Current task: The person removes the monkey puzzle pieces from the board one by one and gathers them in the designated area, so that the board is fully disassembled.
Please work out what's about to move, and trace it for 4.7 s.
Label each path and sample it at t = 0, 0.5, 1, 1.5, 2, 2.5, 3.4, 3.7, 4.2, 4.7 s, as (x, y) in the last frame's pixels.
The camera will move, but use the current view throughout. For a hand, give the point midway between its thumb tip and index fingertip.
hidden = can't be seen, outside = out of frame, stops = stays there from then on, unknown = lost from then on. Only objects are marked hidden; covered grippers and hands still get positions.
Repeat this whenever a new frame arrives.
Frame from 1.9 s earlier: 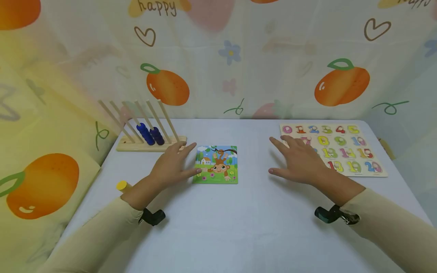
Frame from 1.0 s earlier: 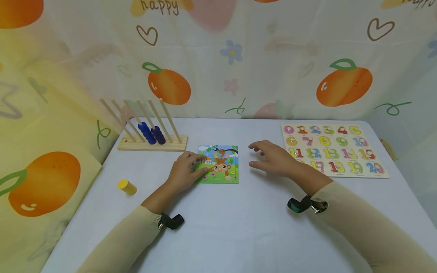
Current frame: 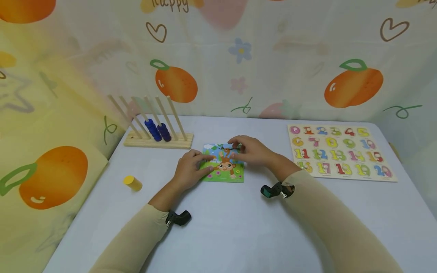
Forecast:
right hand: (225, 150) (214, 148) (206, 148) (210, 148) (211, 148) (212, 149) (212, 148) (210, 147) (209, 145) (210, 143)

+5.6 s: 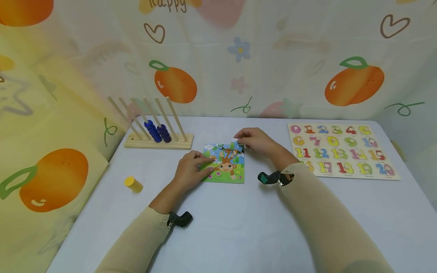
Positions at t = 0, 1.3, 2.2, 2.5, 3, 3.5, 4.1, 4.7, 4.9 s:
sky and leaves corner puzzle piece: (238, 146) (251, 150) stops
right hand: (232, 140) (246, 144) (247, 141) (246, 139) (234, 138) (221, 142) (214, 149) (218, 151) (219, 151)

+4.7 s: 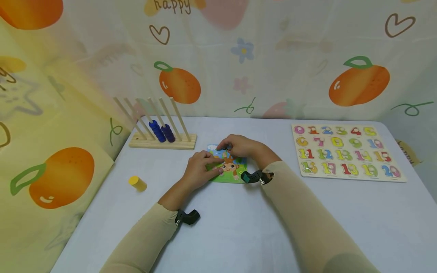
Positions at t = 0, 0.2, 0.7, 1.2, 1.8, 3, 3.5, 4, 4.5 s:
monkey tail and branch puzzle piece: (226, 150) (226, 150) (226, 149) (224, 150) (223, 147) (249, 142) (265, 145) (267, 149) (267, 150)
right hand: (221, 151) (222, 151) (222, 151) (221, 149) (218, 148) (244, 142) (257, 145) (261, 147) (262, 148)

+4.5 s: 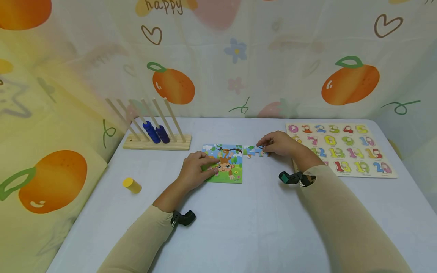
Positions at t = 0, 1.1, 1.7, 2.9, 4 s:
right hand: (256, 147) (256, 147) (256, 146) (236, 143) (227, 155)

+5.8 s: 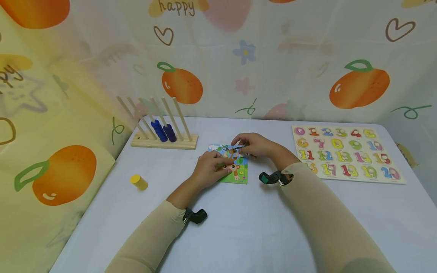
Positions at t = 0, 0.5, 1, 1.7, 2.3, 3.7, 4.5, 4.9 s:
sky and branch corner puzzle piece: (236, 148) (238, 146) (251, 143) (270, 143) (286, 148) (286, 153) stops
left hand: (228, 167) (229, 167) (229, 167) (229, 167) (228, 167) (225, 168) (204, 166) (204, 166)
right hand: (231, 148) (233, 146) (244, 143) (264, 143) (278, 146) (272, 144) (239, 149) (222, 155)

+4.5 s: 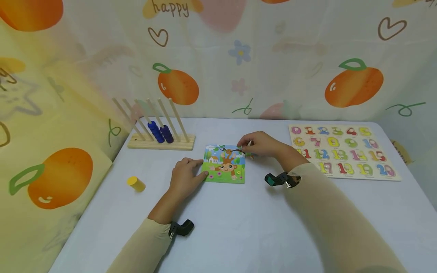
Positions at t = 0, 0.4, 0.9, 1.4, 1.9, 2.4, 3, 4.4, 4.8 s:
white house puzzle piece: (212, 162) (212, 162) (212, 162) (212, 163) (213, 162) (213, 161) (214, 161) (217, 157) (230, 157)
right hand: (236, 149) (219, 155) (211, 157) (211, 159) (213, 159) (214, 158) (212, 158) (214, 152) (227, 150)

